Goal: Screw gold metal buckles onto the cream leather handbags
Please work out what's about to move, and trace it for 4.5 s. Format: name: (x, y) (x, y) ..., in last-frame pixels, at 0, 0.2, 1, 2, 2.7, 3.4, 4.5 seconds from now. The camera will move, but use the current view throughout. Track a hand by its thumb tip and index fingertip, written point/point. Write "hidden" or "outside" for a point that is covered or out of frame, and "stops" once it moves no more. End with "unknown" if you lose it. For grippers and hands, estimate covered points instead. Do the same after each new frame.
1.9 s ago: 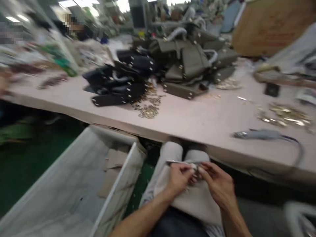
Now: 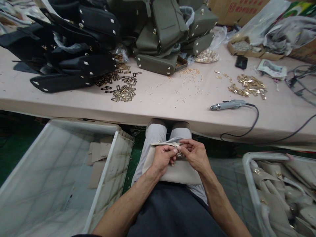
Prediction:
gold buckle plate: (179, 151) (179, 151) (178, 147) (179, 142) stops
left hand: (180, 150)/(178, 153) (179, 147)/(178, 152) (179, 144)/(178, 146) (183, 142)/(179, 142) (182, 141)/(178, 142) (183, 141)/(179, 142) (183, 142)/(180, 139)
right hand: (178, 147)/(179, 143) (178, 148)/(180, 144) (183, 154)/(177, 152) (182, 141)/(179, 140) (182, 138)/(181, 141) (181, 137)/(181, 140) (181, 136)/(180, 138)

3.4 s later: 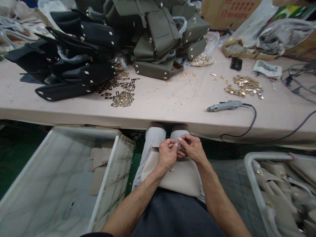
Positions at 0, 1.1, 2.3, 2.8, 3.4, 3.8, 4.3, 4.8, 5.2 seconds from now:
cream leather handbag: (174, 176) (175, 175) (159, 165) (148, 168) (151, 170) (155, 173) (172, 165) (181, 162) (178, 166)
gold buckle plate: (178, 145) (178, 143) (168, 137) (148, 121) (122, 105) (126, 104) stops
gold buckle plate: hidden hidden hidden hidden hidden (147, 115) (176, 134) (186, 130) (181, 136)
left hand: (180, 143)/(178, 144) (181, 144)/(179, 141) (166, 137)/(166, 138) (153, 141)/(154, 143) (153, 141)/(153, 144) (155, 140)/(155, 142) (175, 137)/(172, 138) (185, 133)/(184, 133) (183, 136)/(184, 135)
right hand: (179, 139)/(179, 142) (178, 138)/(178, 140) (165, 133)/(167, 136) (140, 119)/(143, 122) (122, 105)/(121, 108) (148, 117)/(148, 115) (177, 133)/(175, 128) (190, 128)/(187, 128) (184, 132)/(183, 132)

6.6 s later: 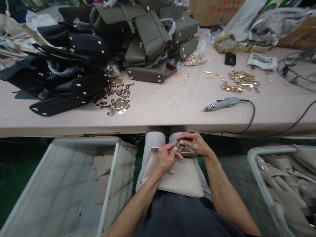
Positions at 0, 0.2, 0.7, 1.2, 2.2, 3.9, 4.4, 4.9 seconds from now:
grey electric screwdriver: (223, 104) (223, 104) (223, 104) (223, 104) (223, 104) hidden (210, 102) (209, 102)
left hand: (179, 146)/(182, 143) (180, 150)/(183, 146) (182, 151)/(183, 145) (181, 150)/(183, 145) (181, 150)/(184, 147) (178, 148)/(180, 152) stops

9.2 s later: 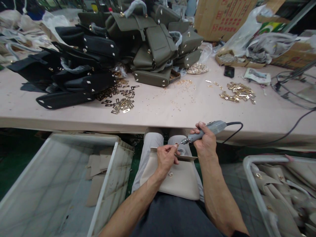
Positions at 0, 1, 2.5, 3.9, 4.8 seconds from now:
grey electric screwdriver: (205, 132) (205, 132) (208, 134) (203, 133) (235, 121)
right hand: (200, 123)/(203, 125) (200, 122)/(203, 125) (200, 124)/(205, 126) (182, 132)/(186, 133) (217, 120)/(217, 119)

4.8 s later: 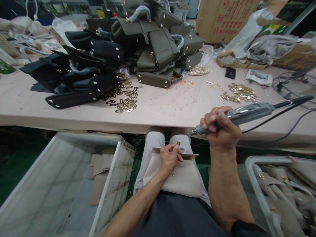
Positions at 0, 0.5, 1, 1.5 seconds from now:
cream leather handbag: (174, 175) (174, 174) (174, 172) (174, 168)
grey electric screwdriver: (235, 118) (217, 110) (214, 106) (212, 103)
left hand: (179, 145)/(181, 151) (179, 145)/(179, 144) (178, 143)/(178, 143) (178, 141)/(178, 142)
right hand: (217, 116)/(217, 116) (216, 102)/(218, 105) unknown

